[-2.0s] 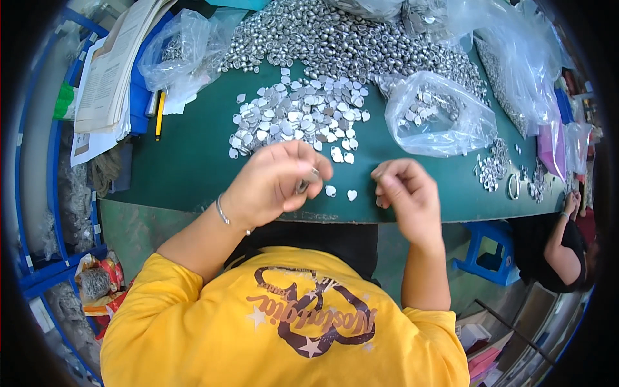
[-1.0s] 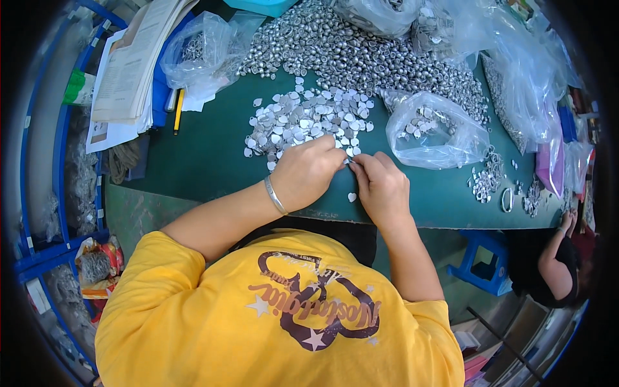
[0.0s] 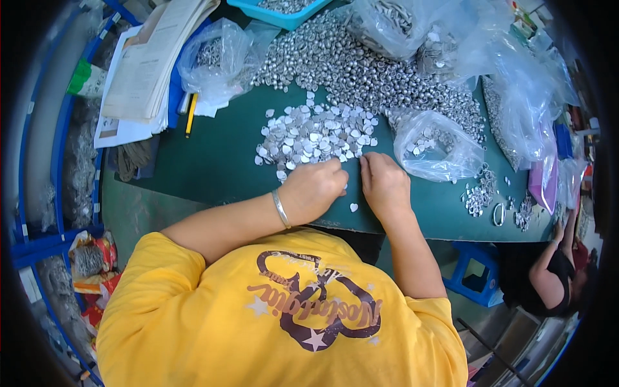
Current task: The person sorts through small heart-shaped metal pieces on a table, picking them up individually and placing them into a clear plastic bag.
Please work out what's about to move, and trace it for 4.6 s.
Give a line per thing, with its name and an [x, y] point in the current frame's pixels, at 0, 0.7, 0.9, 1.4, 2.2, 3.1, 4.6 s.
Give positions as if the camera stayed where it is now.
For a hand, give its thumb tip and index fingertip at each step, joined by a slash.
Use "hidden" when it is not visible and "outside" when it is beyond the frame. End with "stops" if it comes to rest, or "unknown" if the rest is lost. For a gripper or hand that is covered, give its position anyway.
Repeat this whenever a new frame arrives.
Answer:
left hand: [340, 193]/[340, 184] [331, 182]/[333, 172] [331, 181]/[335, 174] [329, 168]/[329, 164] [374, 189]/[374, 183] [351, 216]/[358, 210] [344, 173]/[347, 166]
right hand: [358, 163]/[368, 159] [379, 163]/[376, 162] [352, 162]/[353, 153] [374, 162]/[369, 163] [370, 146]/[350, 139] [391, 178]/[390, 167] [357, 170]/[357, 161]

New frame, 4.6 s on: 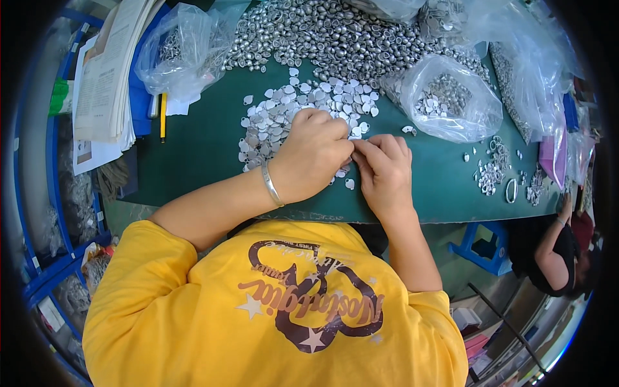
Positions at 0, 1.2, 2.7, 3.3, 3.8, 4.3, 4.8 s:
handful of metal hearts: hidden [338, 122] hidden [306, 128] [295, 126] [284, 125] hidden
left hand: [343, 159]/[347, 151] [348, 127]/[351, 122] [341, 128]/[344, 117] [323, 141]/[323, 135] [326, 125]/[324, 119] [312, 131]/[309, 130] [311, 145]/[310, 138]
right hand: [359, 154]/[358, 144] [369, 147]/[378, 143] [359, 140]/[363, 130] [360, 137]/[363, 127] [367, 125]/[370, 118] [344, 152]/[348, 144] [334, 144]/[338, 140]

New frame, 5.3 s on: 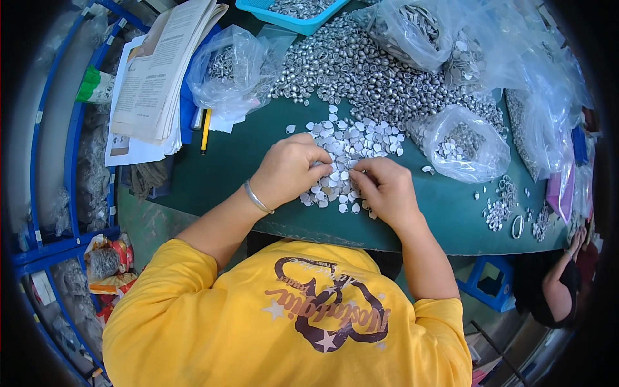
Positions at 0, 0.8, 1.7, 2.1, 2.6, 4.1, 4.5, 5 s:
handful of metal hearts: hidden hidden hidden [398, 180] [399, 180] [377, 179] [383, 181] [391, 183]
left hand: [328, 169]/[327, 160] [335, 175]/[338, 169] [335, 172]/[332, 166] [328, 162]/[328, 156] [332, 174]/[332, 165] [328, 178]/[328, 170] [330, 171]/[328, 168] [332, 186]/[333, 181]
right hand: [356, 173]/[360, 170] [363, 180]/[368, 176] [353, 183]/[354, 176] [394, 163]/[389, 164] [393, 166]/[386, 166] [354, 176]/[355, 171] [349, 186]/[354, 181] [365, 183]/[366, 182]

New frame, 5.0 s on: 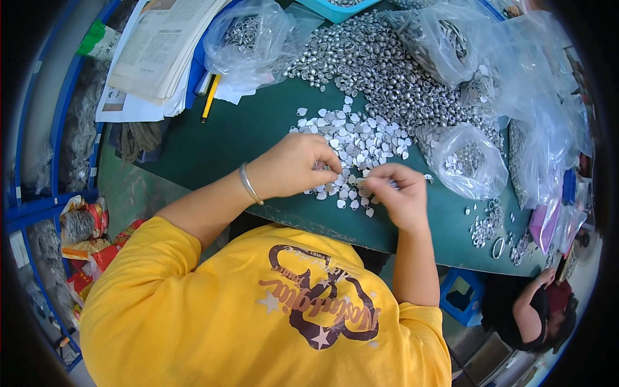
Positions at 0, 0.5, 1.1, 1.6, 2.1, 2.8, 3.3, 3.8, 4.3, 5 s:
pile of heart-shaped metal pieces: [352, 148] [352, 148] [352, 148] [352, 148] [352, 148] [338, 156] [351, 154] stops
handful of metal hearts: [393, 184] [375, 183] [401, 183] [405, 205] hidden hidden hidden hidden hidden hidden
left hand: [334, 177]/[336, 172] [330, 180]/[331, 173] [338, 166]/[338, 167] [340, 174]/[341, 171] [385, 195]/[399, 183] [289, 185]/[290, 139] [337, 184]/[343, 169] [332, 184]/[337, 174] [321, 167]/[326, 163] [331, 162]/[328, 157]
right hand: [367, 179]/[368, 179] [356, 176]/[359, 173] [382, 177]/[382, 178] [398, 182]/[391, 183] [414, 159]/[398, 163] [413, 193]/[418, 183] [386, 199]/[388, 195] [396, 179]/[388, 168] [365, 178]/[365, 175] [375, 163]/[374, 164]

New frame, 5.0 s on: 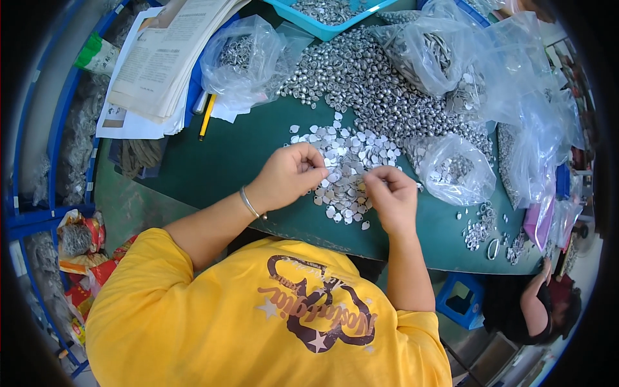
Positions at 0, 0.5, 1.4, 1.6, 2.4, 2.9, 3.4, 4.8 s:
handful of metal hearts: hidden hidden [336, 169] hidden hidden hidden [271, 131] [301, 140]
left hand: [325, 176]/[322, 171] [333, 188]/[336, 178] [350, 176]/[351, 173] [349, 185]/[349, 178] [287, 172]/[282, 162] [290, 145]/[285, 139] [288, 136]/[287, 129] [313, 146]/[311, 141]
right hand: [367, 175]/[365, 176] [382, 180]/[380, 178] [368, 174]/[372, 171] [386, 185]/[386, 183] [331, 170]/[332, 162] [346, 167]/[351, 169] [358, 156]/[360, 154] [352, 158]/[359, 154]

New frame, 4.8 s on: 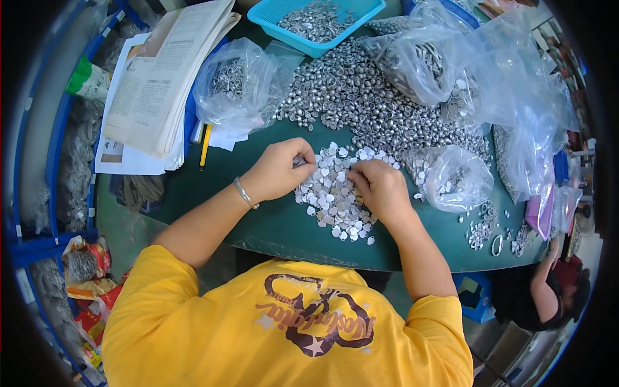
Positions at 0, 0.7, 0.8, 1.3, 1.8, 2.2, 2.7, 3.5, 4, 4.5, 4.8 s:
handful of metal hearts: hidden [378, 210] [358, 220] hidden hidden hidden hidden hidden hidden hidden hidden
left hand: [311, 166]/[309, 161] [338, 153]/[336, 155] [369, 192]/[369, 189] [355, 141]/[358, 137] [344, 188]/[356, 180] [350, 175]/[360, 166] [324, 156]/[333, 148] [336, 151]/[338, 147] [358, 150]/[355, 150] [367, 154]/[360, 149] [343, 147]/[340, 149]
right hand: [351, 175]/[357, 170] [386, 185]/[368, 196] [371, 173]/[343, 180] [499, 161]/[476, 176] [363, 203]/[369, 175] [363, 204]/[365, 183] [391, 183]/[386, 163] [407, 189]/[406, 179] [383, 174]/[386, 168] [378, 155]/[383, 151] [381, 156]/[384, 161]

